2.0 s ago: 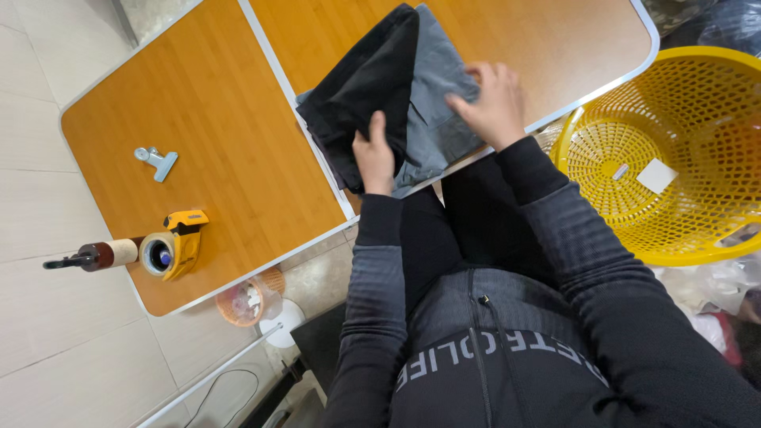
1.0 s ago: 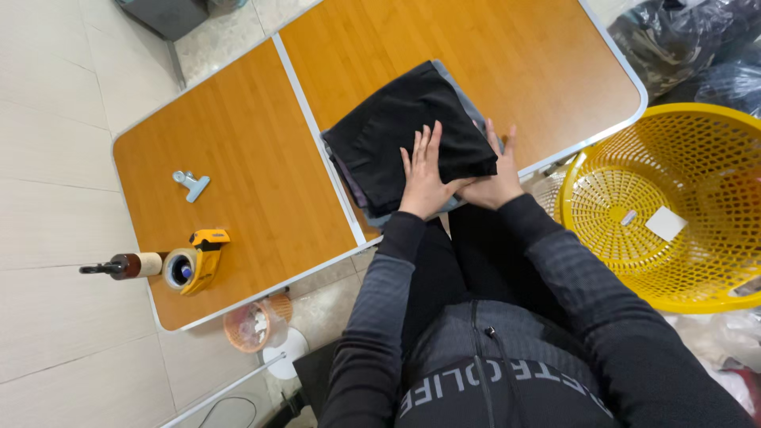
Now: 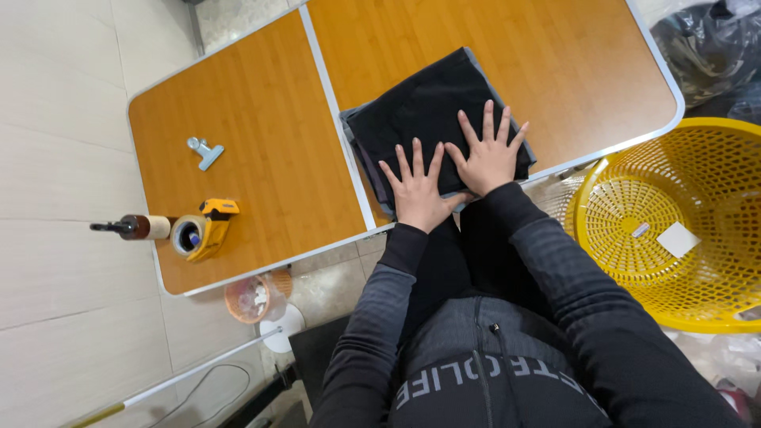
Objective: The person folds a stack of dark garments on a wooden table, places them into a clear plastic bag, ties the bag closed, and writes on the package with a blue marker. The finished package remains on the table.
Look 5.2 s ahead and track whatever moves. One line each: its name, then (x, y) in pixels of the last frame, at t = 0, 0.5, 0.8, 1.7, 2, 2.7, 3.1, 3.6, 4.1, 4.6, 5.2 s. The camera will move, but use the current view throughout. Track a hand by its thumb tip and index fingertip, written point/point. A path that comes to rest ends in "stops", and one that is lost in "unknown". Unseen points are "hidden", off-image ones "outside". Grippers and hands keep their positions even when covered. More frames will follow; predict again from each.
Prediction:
left hand: (469, 200)/(439, 143) (439, 199)/(430, 155) (404, 141)/(376, 117) (405, 148)/(376, 126) (402, 144)/(374, 123) (406, 142)/(377, 120) (379, 169)/(341, 155) (340, 238)/(298, 239) outside outside outside
right hand: (448, 143)/(462, 108) (447, 124)/(478, 87) (406, 139)/(406, 105) (408, 146)/(406, 115) (403, 142)/(402, 110) (402, 138)/(405, 105) (369, 162)/(365, 132) (324, 240)/(315, 207) outside outside outside

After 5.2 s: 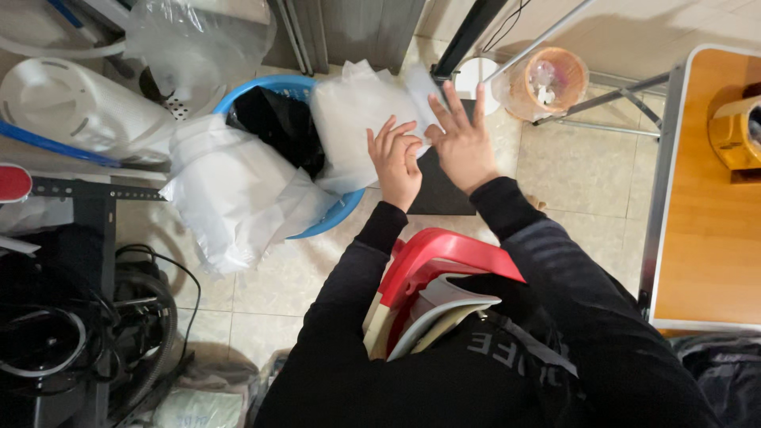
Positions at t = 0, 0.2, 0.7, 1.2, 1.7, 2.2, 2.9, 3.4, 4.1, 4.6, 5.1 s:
clear plastic bag: (378, 119) (401, 118) outside outside outside outside outside outside outside outside outside
left hand: (414, 142)/(417, 145) (434, 145)/(431, 140) (583, 191)/(615, 187) outside outside outside outside outside (642, 410)/(643, 401) (653, 377)/(640, 371) (632, 392)/(626, 386)
right hand: (432, 139)/(432, 133) (452, 135)/(452, 131) outside outside outside outside (620, 399)/(646, 399) outside outside (608, 415)/(618, 427) (587, 392)/(609, 394)

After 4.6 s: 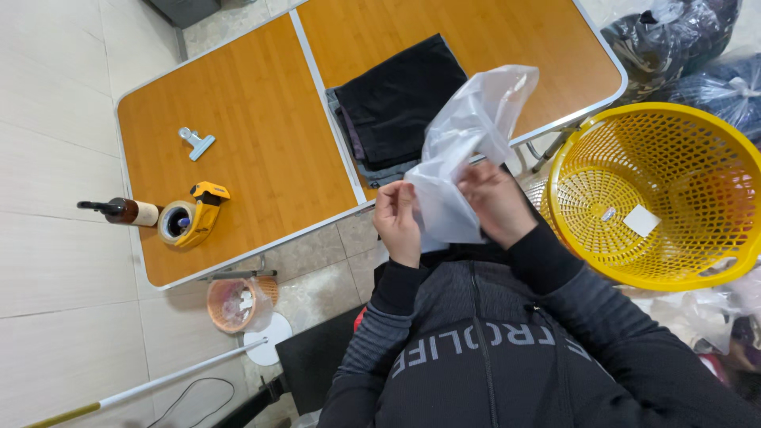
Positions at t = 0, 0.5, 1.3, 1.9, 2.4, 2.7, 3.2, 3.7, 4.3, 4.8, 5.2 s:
clear plastic bag: (464, 155) (489, 168) (489, 176) (473, 176) (440, 210) (437, 190) (414, 194) (399, 181) (430, 201) (421, 210) (440, 215)
left hand: (407, 187)/(410, 189) (431, 190)/(431, 186) (444, 195)/(440, 188) (409, 191)/(417, 193) (330, 194)/(343, 200) (307, 199)/(321, 200) (454, 193)/(441, 153) (359, 156)/(360, 165) (357, 190)/(366, 194) (322, 188)/(331, 181) (356, 187)/(329, 163)
right hand: (466, 183)/(473, 173) (451, 215)/(445, 191) (472, 208)/(465, 191) (479, 196)/(465, 186) (499, 189)/(480, 185) (547, 142)/(533, 140) (456, 194)/(475, 188) (417, 213)/(456, 138) (509, 145)/(510, 115) (481, 181)/(472, 187) (488, 172)/(463, 179)

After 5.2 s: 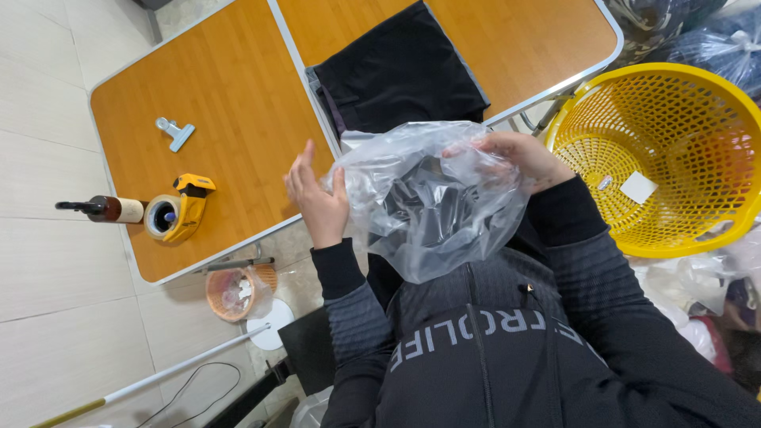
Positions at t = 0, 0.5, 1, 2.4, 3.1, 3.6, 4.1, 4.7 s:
clear plastic bag: (430, 196) (407, 219) (374, 198) (397, 205) (436, 169) (450, 179) (449, 186) (448, 191)
left hand: (342, 169)/(312, 144) (419, 195)/(406, 174) (340, 168)/(335, 180) (329, 177)/(333, 192) (449, 196)/(441, 173) (414, 205)/(396, 204) (395, 173)/(370, 157) (364, 160)/(362, 173)
right hand: (480, 149)/(454, 156) (435, 178)/(431, 190) (420, 171)/(438, 121) (429, 232)/(416, 132) (468, 128)/(483, 115) (521, 121)/(535, 99) (484, 143)/(525, 80) (427, 231)/(412, 205)

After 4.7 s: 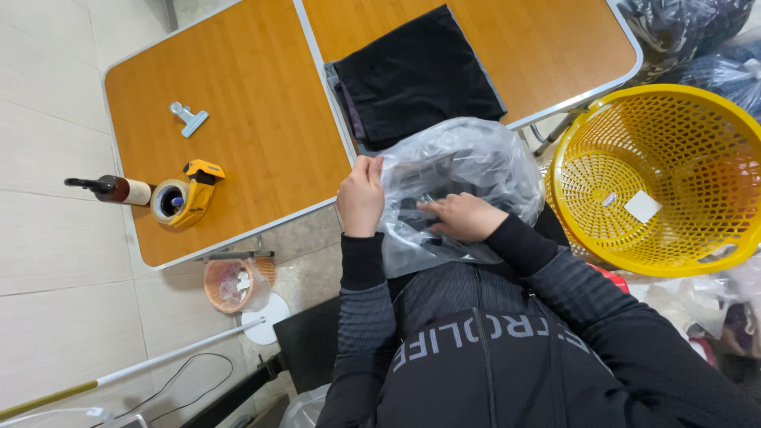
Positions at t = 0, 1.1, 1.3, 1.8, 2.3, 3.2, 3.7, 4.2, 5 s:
stack of folded dark garments: (414, 78) (414, 78) (414, 78) (414, 78) (414, 78) (414, 78) (414, 78) (414, 78) (391, 53)
clear plastic bag: (458, 193) (440, 177) (436, 176) (454, 172) (471, 174) (485, 168) (465, 177) (463, 155) (481, 113)
left hand: (378, 156)/(374, 169) (431, 192)/(428, 176) (433, 199)/(421, 175) (400, 209)/(382, 173) (451, 214)/(443, 191) (446, 182)/(447, 158) (404, 126)/(410, 111) (422, 138)/(421, 102) (426, 102)/(423, 67)
right hand: (434, 232)/(420, 204) (430, 223)/(432, 217) (440, 181)/(434, 167) (505, 172)/(487, 138) (499, 176)/(507, 141) (443, 235)/(436, 200) (436, 256)/(431, 240) (483, 163)/(472, 112) (447, 93)/(485, 17)

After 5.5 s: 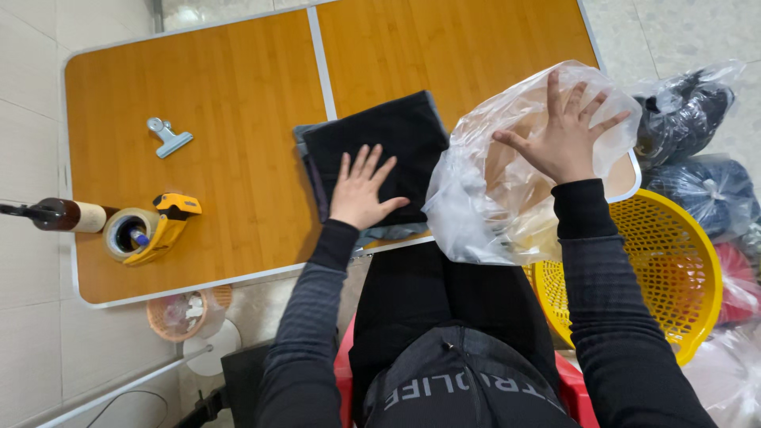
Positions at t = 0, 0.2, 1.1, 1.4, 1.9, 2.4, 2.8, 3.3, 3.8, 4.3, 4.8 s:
stack of folded dark garments: (375, 164) (344, 174) (312, 195) (305, 190) stops
clear plastic bag: (523, 164) (500, 163) (502, 138) (502, 133) (485, 143) (466, 156) (470, 151) (475, 158) (468, 169) (456, 167) (464, 158)
left hand: (407, 202)/(392, 157) (374, 208)/(360, 165) (323, 219)/(313, 191) (445, 186)/(451, 181) (440, 179)/(405, 164) (459, 165)/(453, 121) (458, 148)/(448, 132) (474, 236)/(496, 197) (449, 142)/(458, 128) (450, 133)/(452, 115) (466, 163)/(463, 149)
right hand: (497, 136)/(558, 70) (470, 139)/(529, 70) (506, 164)/(516, 150) (495, 174)/(505, 148) (507, 183)/(526, 168) (459, 224)/(463, 218) (495, 182)/(493, 170) (487, 158)/(508, 117) (469, 182)/(459, 158) (474, 161)/(470, 157) (470, 154)/(469, 124)

